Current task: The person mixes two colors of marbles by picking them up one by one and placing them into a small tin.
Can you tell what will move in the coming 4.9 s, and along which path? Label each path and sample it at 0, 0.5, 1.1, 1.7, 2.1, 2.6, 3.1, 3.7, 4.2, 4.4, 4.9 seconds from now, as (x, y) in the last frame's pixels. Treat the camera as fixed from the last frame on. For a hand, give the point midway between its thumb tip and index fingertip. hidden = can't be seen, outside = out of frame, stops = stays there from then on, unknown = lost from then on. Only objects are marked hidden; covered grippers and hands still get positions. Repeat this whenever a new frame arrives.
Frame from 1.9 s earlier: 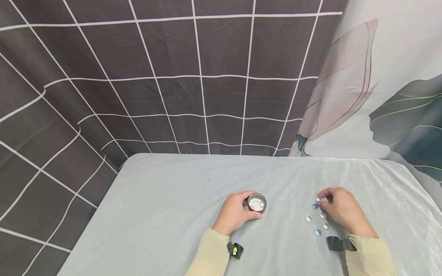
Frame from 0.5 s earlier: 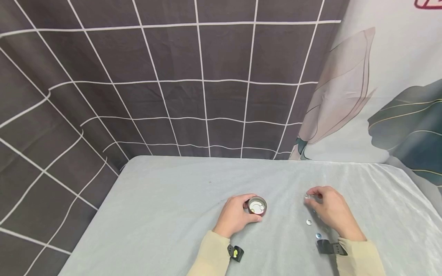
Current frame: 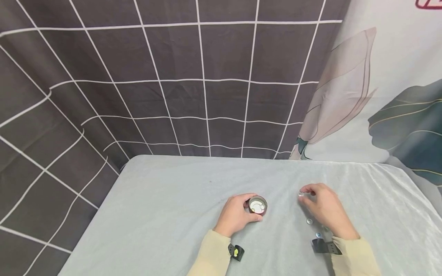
clear glass marble: (301, 195) (294, 195) (285, 194) (275, 196) (267, 200) (260, 202) (256, 203) (254, 204) hidden hidden hidden
right hand: (304, 197) (298, 196) (289, 196) (278, 197) (270, 201) (263, 204) (260, 205) stops

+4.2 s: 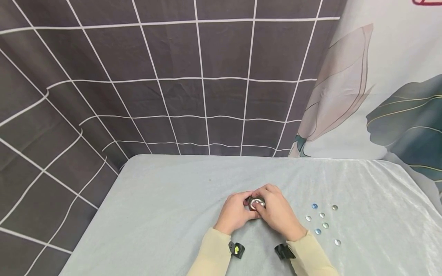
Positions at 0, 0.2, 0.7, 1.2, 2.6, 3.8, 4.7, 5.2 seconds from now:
right hand: (257, 202) (257, 202) (258, 201) (263, 201) (285, 197) (306, 196) (326, 199) (334, 204)

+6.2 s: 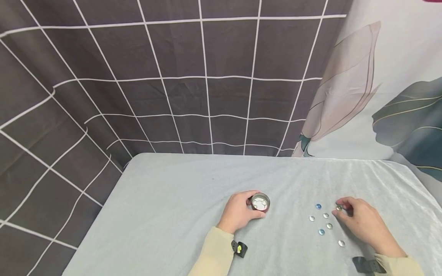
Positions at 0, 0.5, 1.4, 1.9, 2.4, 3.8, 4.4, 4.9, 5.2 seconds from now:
greenish glass marble: (339, 208) (339, 208) (339, 209) (339, 208) (339, 208) (334, 202) (329, 200) (324, 198) (321, 197)
right hand: (341, 208) (341, 209) (343, 210) (343, 210) (343, 208) (338, 203) (334, 202) (328, 200) (324, 199)

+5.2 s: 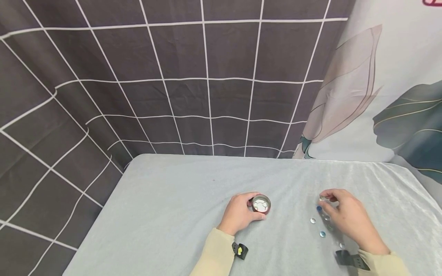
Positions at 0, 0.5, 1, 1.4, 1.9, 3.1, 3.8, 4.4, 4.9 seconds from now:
greenish glass marble: (322, 199) (314, 198) (306, 198) (300, 197) (293, 200) (277, 201) (270, 202) (266, 203) (264, 204)
right hand: (325, 201) (316, 200) (308, 200) (302, 200) (295, 200) (278, 203) (271, 205) (269, 206) (266, 206)

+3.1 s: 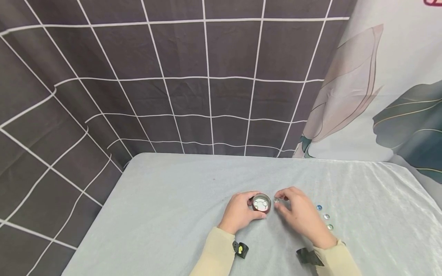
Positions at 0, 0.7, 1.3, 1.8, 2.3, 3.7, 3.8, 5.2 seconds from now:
greenish glass marble: (277, 200) (270, 201) (266, 202) (264, 203) (263, 203) (263, 204) (263, 203) hidden
right hand: (279, 202) (272, 204) (269, 205) (266, 205) (266, 206) (266, 207) (266, 207) (273, 206)

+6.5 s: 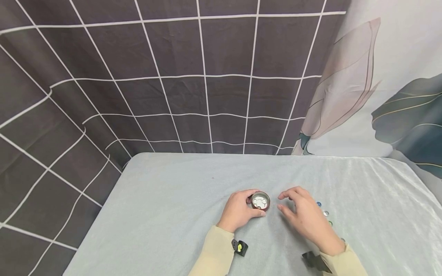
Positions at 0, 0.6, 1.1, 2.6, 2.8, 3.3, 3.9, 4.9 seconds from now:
right hand: (282, 204) (288, 206) (294, 209) (321, 223) (323, 225) (330, 231) (337, 236) (340, 240)

